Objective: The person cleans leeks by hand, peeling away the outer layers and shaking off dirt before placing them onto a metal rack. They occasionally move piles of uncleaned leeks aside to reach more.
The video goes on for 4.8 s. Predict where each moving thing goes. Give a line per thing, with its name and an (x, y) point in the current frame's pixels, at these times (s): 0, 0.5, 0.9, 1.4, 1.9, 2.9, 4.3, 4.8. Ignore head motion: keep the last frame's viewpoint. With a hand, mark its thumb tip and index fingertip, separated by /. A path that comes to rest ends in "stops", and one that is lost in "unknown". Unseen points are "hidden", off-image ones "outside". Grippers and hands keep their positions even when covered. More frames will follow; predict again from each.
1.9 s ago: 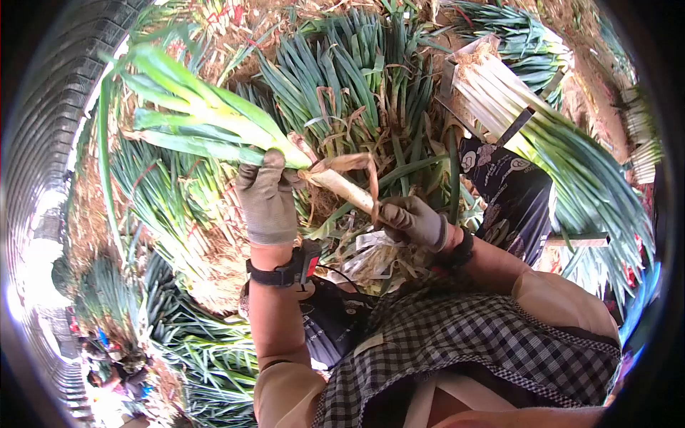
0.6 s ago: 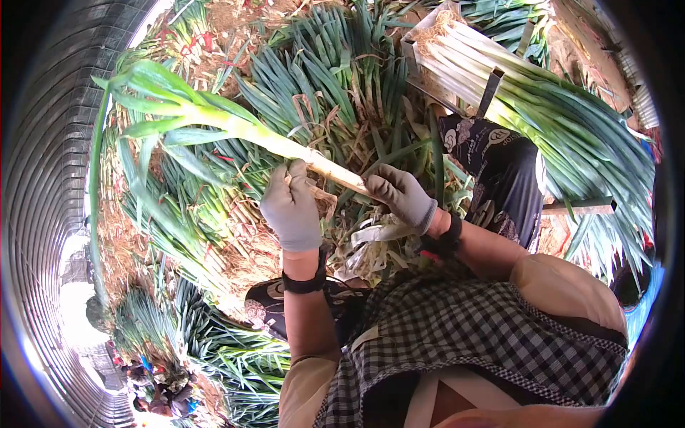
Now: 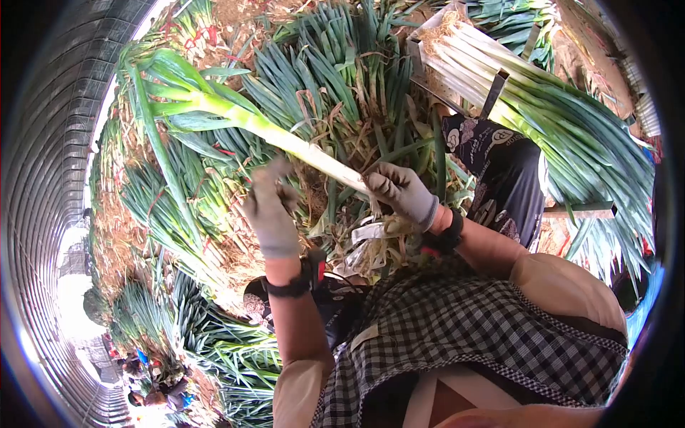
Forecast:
leek: (262, 129) (265, 145) (267, 129) (251, 146) (260, 139) (213, 214) (206, 273) (217, 298)
left hand: (275, 176)/(286, 170) (269, 156)/(277, 153) (337, 183)/(342, 181) (247, 178)/(257, 164) (275, 167)/(281, 165) (203, 199)/(207, 199) (161, 279)/(174, 281) (177, 306)/(182, 298)
right hand: (371, 180)/(367, 189) (372, 188)/(365, 196) (380, 181)/(374, 187) (372, 192)/(367, 196) (371, 193)/(366, 197) (273, 177)/(265, 157) (324, 144)/(331, 136) (399, 226)/(401, 223)

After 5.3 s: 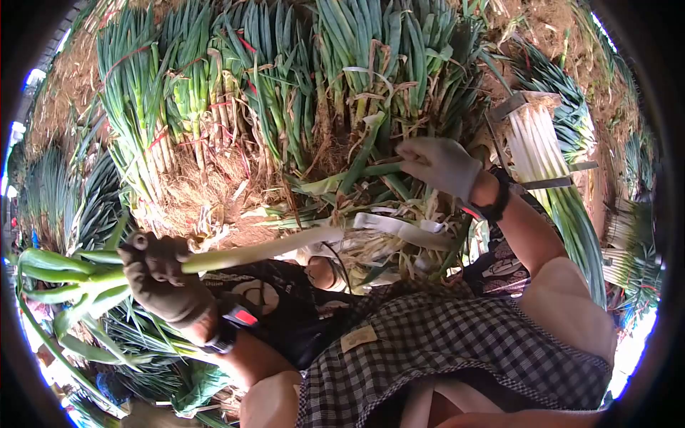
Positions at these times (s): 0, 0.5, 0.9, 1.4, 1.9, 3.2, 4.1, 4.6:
leek: (187, 264) (184, 204) (189, 205) (259, 166) (327, 158) (400, 183) (319, 155) (327, 174)
leek: (330, 80) (318, 86) (316, 69) (396, 107) (407, 169) (449, 136) (365, 150) (372, 166)
left hand: (121, 247)/(138, 246) (151, 191)/(177, 190) (160, 188)/(185, 189) (278, 148)/(296, 130) (342, 142)/(361, 136) (430, 199)/(430, 188) (368, 136)/(354, 126) (352, 159)/(351, 154)
right hand: (407, 175)/(402, 159) (318, 112)/(329, 112) (327, 101)/(330, 107) (447, 242)/(446, 219) (445, 278)/(432, 238) (447, 140)/(442, 133) (407, 223)/(405, 201) (494, 212)/(498, 196)

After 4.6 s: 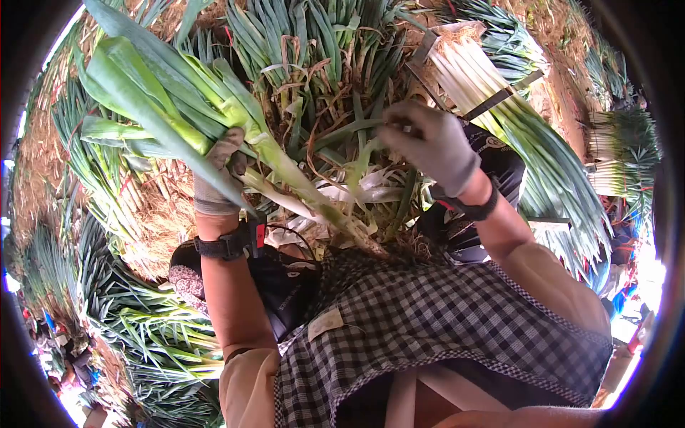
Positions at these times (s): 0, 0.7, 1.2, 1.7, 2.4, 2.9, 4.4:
leek: (219, 158) (191, 169) (220, 149) (214, 160) (217, 160) (222, 156) (91, 120)
leek: (257, 139) (308, 119) (261, 138) (244, 144) (253, 140) (254, 140) (132, 112)
left hand: (234, 140)/(235, 137) (214, 136)/(215, 121) (243, 117)/(237, 117) (227, 126)/(229, 126) (239, 143)/(237, 131) (246, 155)/(243, 142) (110, 83)/(121, 72)
right hand: (384, 135)/(389, 120) (316, 149)/(330, 135) (259, 142)/(258, 125) (334, 161)/(331, 155) (300, 174)/(289, 159) (308, 171)/(305, 160) (183, 92)/(173, 180)

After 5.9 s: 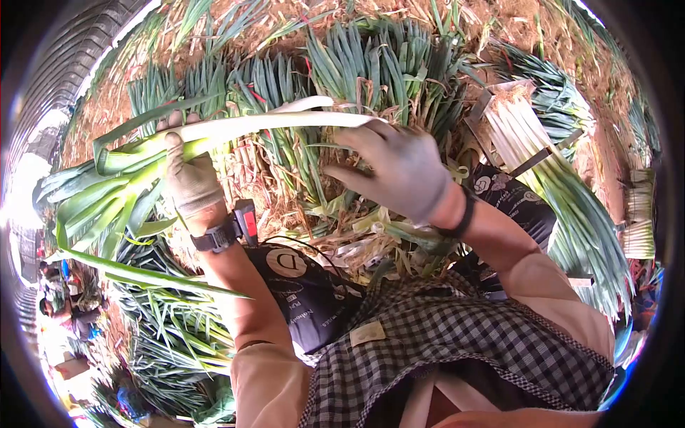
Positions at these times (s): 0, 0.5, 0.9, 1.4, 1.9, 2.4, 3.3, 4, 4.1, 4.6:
leek: (171, 163) (208, 135) (227, 127) (200, 144) (251, 129) (475, 103) (553, 145) (490, 99) (502, 84) hidden
leek: (187, 135) (217, 108) (237, 110) (207, 128) (255, 110) (482, 90) (551, 143) (470, 79) (481, 59) hidden
left hand: (168, 136)/(168, 120) (211, 112)/(205, 92) (225, 112)/(217, 90) (171, 130)/(171, 116) (216, 113)/(227, 103) (404, 136)/(412, 136) (504, 52)/(491, 35) unknown
right hand: (341, 172)/(351, 142) (308, 128)/(322, 123) (358, 103)/(355, 108) (477, 148)/(477, 145) (353, 186)/(346, 170) (463, 81)/(444, 79) (458, 117)/(429, 108) (402, 118)/(429, 67) (436, 90)/(461, 51) unknown

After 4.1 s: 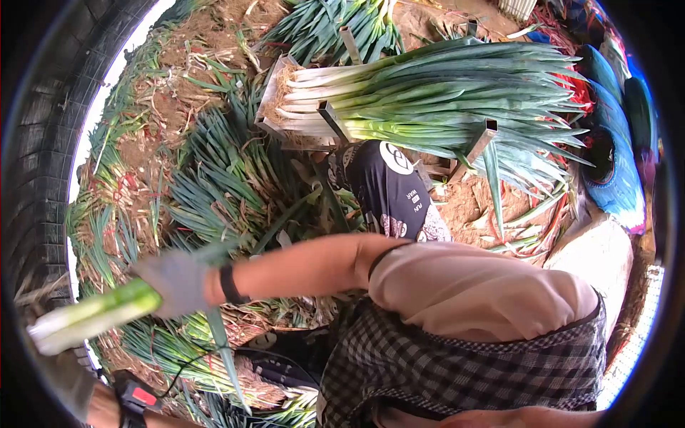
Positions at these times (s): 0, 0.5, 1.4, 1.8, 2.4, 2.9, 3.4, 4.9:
leek: (139, 306) (101, 84) (349, 101) (348, 109) (368, 115) (356, 112) (326, 131) hidden
leek: (134, 292) (84, 86) (342, 93) (344, 104) (365, 107) (354, 106) (326, 125) hidden

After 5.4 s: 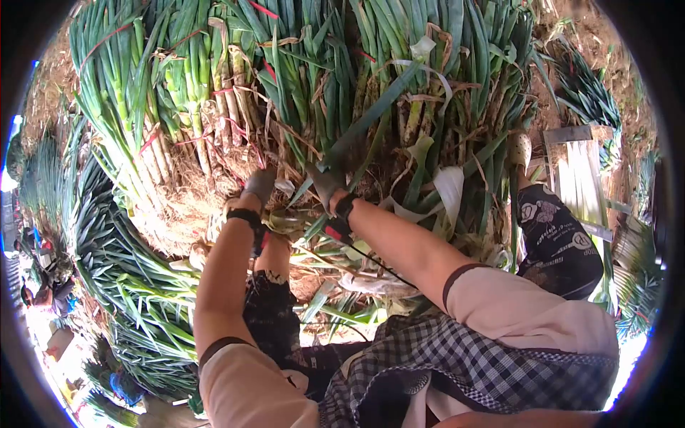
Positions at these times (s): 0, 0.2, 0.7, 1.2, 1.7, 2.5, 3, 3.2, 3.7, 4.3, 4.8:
bundle of unpeeled leeks with red tie: (303, 86) (301, 81) (316, 65) (498, 87) (490, 80) (496, 87) (469, 95) stops
leek: hidden hidden hidden hidden hidden hidden hidden (385, 175) (385, 175) (350, 166) (530, 290)
left hand: (278, 172)/(272, 173) (285, 159)/(283, 176) (296, 123)/(299, 118) (510, 169)/(510, 161) (465, 200)/(450, 184) (585, 274)/(572, 225) (432, 353)/(441, 252) (345, 385)/(363, 294) (280, 394)/(279, 290) (260, 359)/(285, 301) (366, 302)/(373, 264)
right hand: (302, 165)/(315, 173) (308, 153)/(303, 163) (320, 112)/(310, 126) (539, 205)/(526, 172) (490, 180)/(483, 170) (483, 217)/(494, 194) (473, 260)/(476, 246) (431, 225)/(436, 209) (377, 299)/(379, 282) (321, 184)/(319, 194) (490, 244)/(486, 270)

